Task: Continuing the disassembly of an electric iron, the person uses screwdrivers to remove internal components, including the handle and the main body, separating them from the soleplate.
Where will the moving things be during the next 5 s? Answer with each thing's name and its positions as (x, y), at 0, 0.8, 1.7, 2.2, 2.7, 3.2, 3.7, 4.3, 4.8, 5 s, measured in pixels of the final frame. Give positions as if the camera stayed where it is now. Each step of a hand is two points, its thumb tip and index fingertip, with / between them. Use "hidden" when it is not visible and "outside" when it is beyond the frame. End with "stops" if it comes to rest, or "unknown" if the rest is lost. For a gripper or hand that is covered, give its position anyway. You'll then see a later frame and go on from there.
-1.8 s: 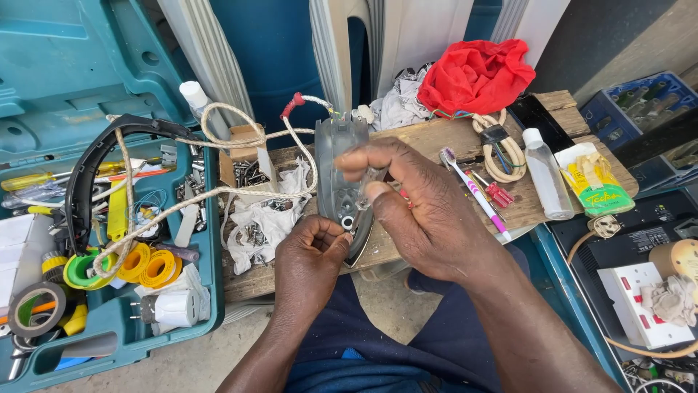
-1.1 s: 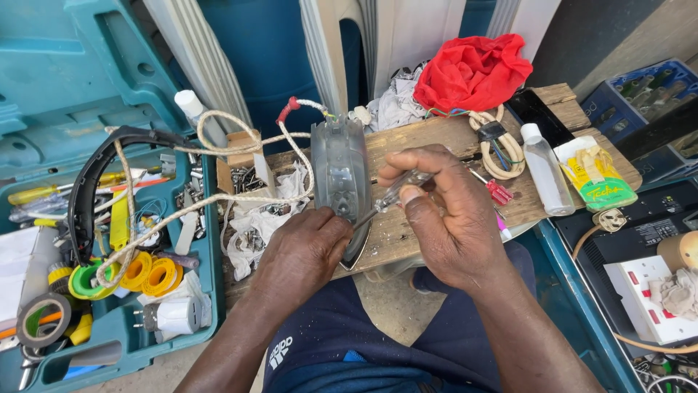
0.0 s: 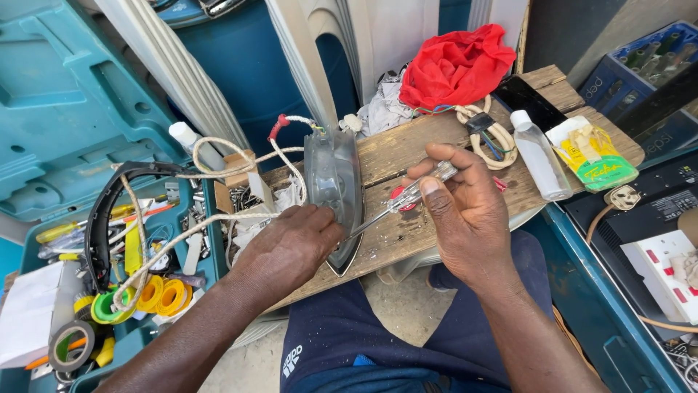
clear-handled screwdriver: (406, 198) (360, 212) (368, 200) (345, 209) (352, 212) (365, 233) (384, 232) (359, 251) (361, 239) (375, 226)
left hand: (320, 239)/(331, 240) (333, 248)/(330, 251) (333, 255)/(337, 242) (338, 254)/(334, 242) (336, 252)/(331, 243) (329, 258)/(334, 243) (329, 257)/(331, 251) (320, 255)/(320, 249) (320, 257)/(321, 250) (319, 258)/(321, 244)
right hand: (426, 183)/(428, 151) (379, 202)/(354, 176) (373, 190)/(377, 160) (341, 198)/(356, 173) (364, 205)/(373, 180) (352, 238)/(344, 237) (368, 238)/(362, 237) (345, 257)/(336, 248) (343, 241)/(338, 239) (357, 226)/(355, 230)

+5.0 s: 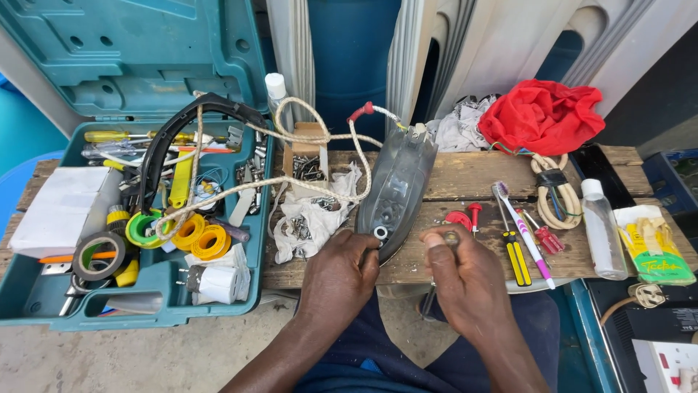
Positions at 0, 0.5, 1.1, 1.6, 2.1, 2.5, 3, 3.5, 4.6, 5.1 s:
clear-handled screwdriver: (448, 245) (459, 250) (449, 254) (439, 246) (435, 243) (435, 243) (427, 231) (426, 220) (423, 224) (432, 235)
right hand: (434, 239)/(422, 241) (499, 247)/(500, 237) (472, 255)/(476, 244) (463, 244)/(465, 232) (455, 241)/(458, 231) (455, 237)/(457, 228) (420, 231)/(430, 206) (454, 222)/(430, 185) (410, 233)/(421, 196) (461, 247)/(445, 208)

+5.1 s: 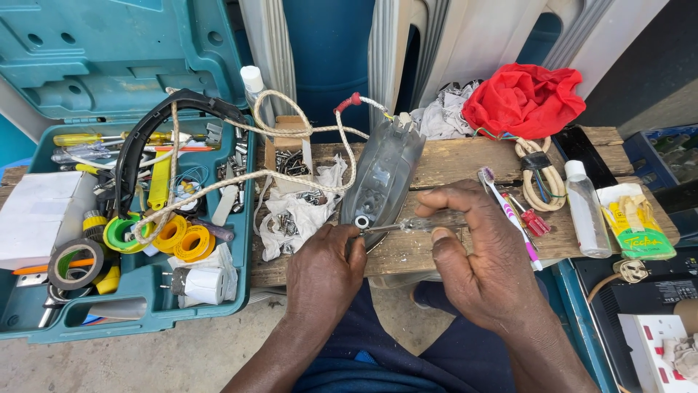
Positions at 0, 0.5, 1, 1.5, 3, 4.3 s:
clear-handled screwdriver: (414, 224) (428, 219) (424, 216) (429, 211) (437, 233) (428, 248)
right hand: (444, 235)/(426, 196) (456, 224)/(453, 196) (441, 215)/(446, 176) (448, 201)/(451, 171) (471, 230)/(472, 221) (450, 256)/(450, 244)

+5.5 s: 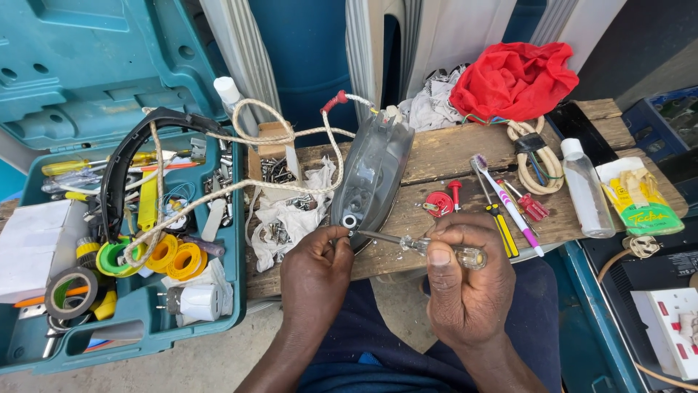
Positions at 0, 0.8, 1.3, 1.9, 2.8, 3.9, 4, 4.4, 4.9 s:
clear-handled screwdriver: (418, 245) (392, 234) (395, 227) (394, 213) (387, 207) (368, 193) (360, 198) (366, 194) (378, 197)
left hand: (341, 243)/(348, 234) (343, 245)/(348, 236) (344, 245)/(350, 238) (351, 249)/(353, 234) (354, 256)/(343, 231) (348, 249)/(348, 230) (346, 250)/(348, 231) (343, 249)/(348, 233) (340, 247)/(347, 231)
right hand: (439, 249)/(442, 237) (407, 230)/(413, 221) (404, 229)/(430, 196) (429, 214)/(414, 185) (418, 207)/(402, 183) (381, 172)/(365, 146) (367, 177)/(352, 144) (385, 181)/(359, 158) (379, 200)/(375, 149)

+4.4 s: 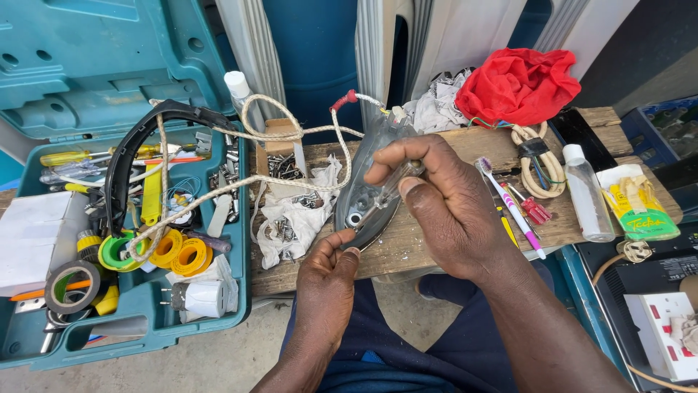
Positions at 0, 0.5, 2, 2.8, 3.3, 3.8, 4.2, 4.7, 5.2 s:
clear-handled screwdriver: (387, 193) (397, 197) (430, 202) (438, 230) (461, 230) (518, 220) (524, 217) (456, 226) (447, 231)
left hand: (352, 248)/(357, 232) (349, 246)/(355, 230) (348, 241)/(356, 239) (349, 237)/(352, 231) (350, 240)/(351, 229) (371, 245)/(349, 232) (351, 237)/(350, 237) (341, 239)/(344, 227) (342, 230)/(343, 228)
right hand: (408, 181)/(382, 157) (398, 199)/(394, 149) (439, 204)/(436, 183) (456, 233)/(458, 220) (474, 237)/(481, 224) (533, 222)/(541, 207) (536, 217)/(543, 203) (465, 223)/(473, 207) (456, 230)/(465, 214)

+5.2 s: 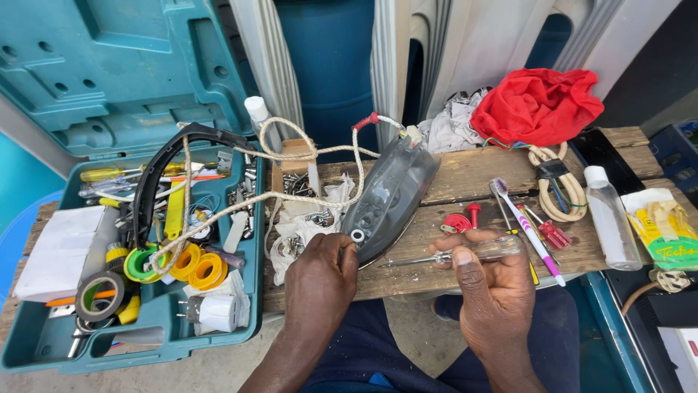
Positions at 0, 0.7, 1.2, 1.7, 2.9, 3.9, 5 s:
clear-handled screwdriver: (453, 254) (433, 256) (409, 257) (420, 235) (500, 265) (541, 271) (471, 203)
grey electric iron body: (390, 196) (392, 196) (392, 194) (392, 194) (396, 199) (396, 199) (402, 179)
small metal screw: hidden hidden hidden hidden (420, 274) (442, 247) hidden
left hand: (349, 249)/(351, 247) (347, 249)/(351, 250) (351, 249)/(351, 252) (348, 247)/(348, 250) (407, 266)/(408, 267) (437, 243)/(440, 245) (401, 207)/(407, 192)
right hand: (462, 254)/(471, 238) (439, 266)/(458, 248) (411, 266)/(408, 240) (434, 235)/(435, 221) (522, 266)/(521, 252) (524, 227)/(503, 226) (467, 218)/(468, 216)

